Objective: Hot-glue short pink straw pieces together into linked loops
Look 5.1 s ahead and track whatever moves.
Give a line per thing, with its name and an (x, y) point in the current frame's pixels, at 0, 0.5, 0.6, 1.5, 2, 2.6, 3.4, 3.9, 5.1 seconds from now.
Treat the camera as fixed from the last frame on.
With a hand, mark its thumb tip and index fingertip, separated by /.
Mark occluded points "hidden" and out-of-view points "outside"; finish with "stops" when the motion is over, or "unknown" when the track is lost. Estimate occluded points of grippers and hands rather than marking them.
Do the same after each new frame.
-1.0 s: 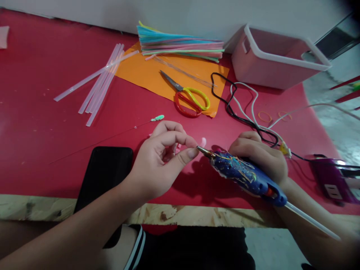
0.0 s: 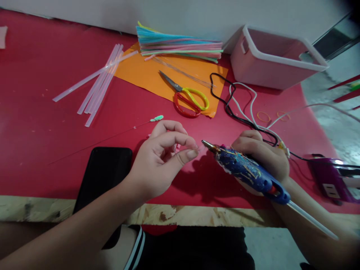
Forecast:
blue hot glue gun: (247, 172) (250, 177) (246, 176) (248, 173) (246, 167) (258, 166) (247, 136) (250, 141) (240, 149)
short pink straw loop piece: (201, 149) (200, 141) (201, 141) (202, 142) (201, 143) (194, 138) (192, 134) (187, 134) (186, 134)
left hand: (195, 151)/(193, 153) (192, 148)/(192, 150) (192, 148)/(193, 150) (194, 149)/(194, 151) (193, 150)/(192, 152) (191, 144)/(188, 146) (199, 139)/(184, 140) (194, 137)/(180, 140) (189, 138)/(180, 143)
right hand: (229, 163)/(231, 160) (231, 164)/(231, 162) (231, 166)/(228, 163) (229, 163)/(228, 161) (229, 160)/(232, 157) (235, 164)/(242, 161) (222, 142)/(223, 141) (225, 147)/(224, 142) (224, 154)/(222, 152)

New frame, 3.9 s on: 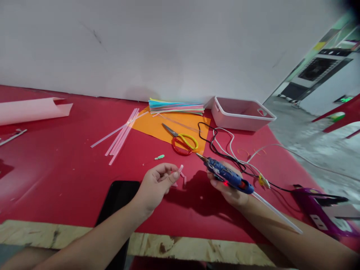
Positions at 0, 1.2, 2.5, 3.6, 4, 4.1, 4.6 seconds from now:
blue hot glue gun: (227, 175) (221, 181) (213, 186) (212, 184) (212, 186) stops
right hand: (210, 179)/(210, 176) (211, 185)/(209, 183) (204, 190)/(202, 185) (203, 189)/(201, 184) (204, 192)/(201, 186) stops

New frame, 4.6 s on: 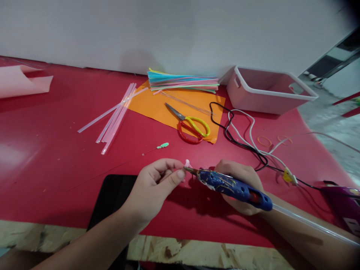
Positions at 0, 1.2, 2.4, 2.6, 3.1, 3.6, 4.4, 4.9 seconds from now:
left hand: (189, 172)/(184, 170) (193, 175)/(183, 176) (190, 176)/(182, 174) (191, 177)/(182, 174) stops

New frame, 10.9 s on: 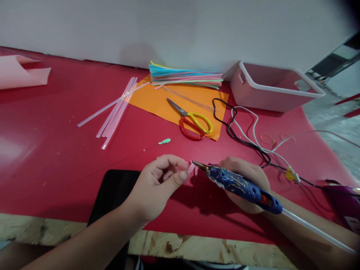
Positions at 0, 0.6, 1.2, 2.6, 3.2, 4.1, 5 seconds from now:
blue hot glue gun: (240, 186) (240, 188) (238, 191) (244, 192) (241, 191) (247, 189) (243, 198)
left hand: (195, 174)/(185, 173) (197, 173)/(184, 172) (196, 173)/(184, 170) (195, 176)/(186, 172) (201, 183)/(189, 177) (197, 177)/(188, 177) (192, 178)/(189, 181)
right hand: (219, 186)/(221, 182) (219, 187)/(222, 184) (221, 191)/(220, 186) (223, 191)/(222, 185) (222, 192)/(221, 184) (224, 187)/(224, 183) (230, 195)/(218, 186)

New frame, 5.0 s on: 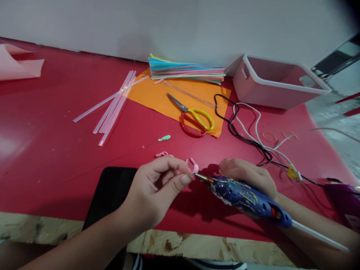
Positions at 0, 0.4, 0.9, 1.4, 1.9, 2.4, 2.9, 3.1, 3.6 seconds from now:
blue hot glue gun: (245, 197) (250, 189) (245, 194) (243, 187) (246, 192) (247, 191) (249, 191) (245, 196) (242, 194)
left hand: (193, 177)/(189, 180) (187, 172)/(185, 173) (189, 175)/(189, 176) (192, 176)/(191, 176) (195, 172)/(189, 175) (198, 170)/(187, 176) (198, 174)/(188, 179) stops
right hand: (232, 194)/(220, 185) (226, 187)/(224, 181) (228, 194)/(221, 184) (223, 187)/(220, 181) (225, 190)/(220, 182) (225, 187)/(222, 181) (226, 186)/(223, 181) (225, 190)/(219, 184) (225, 192)/(219, 182)

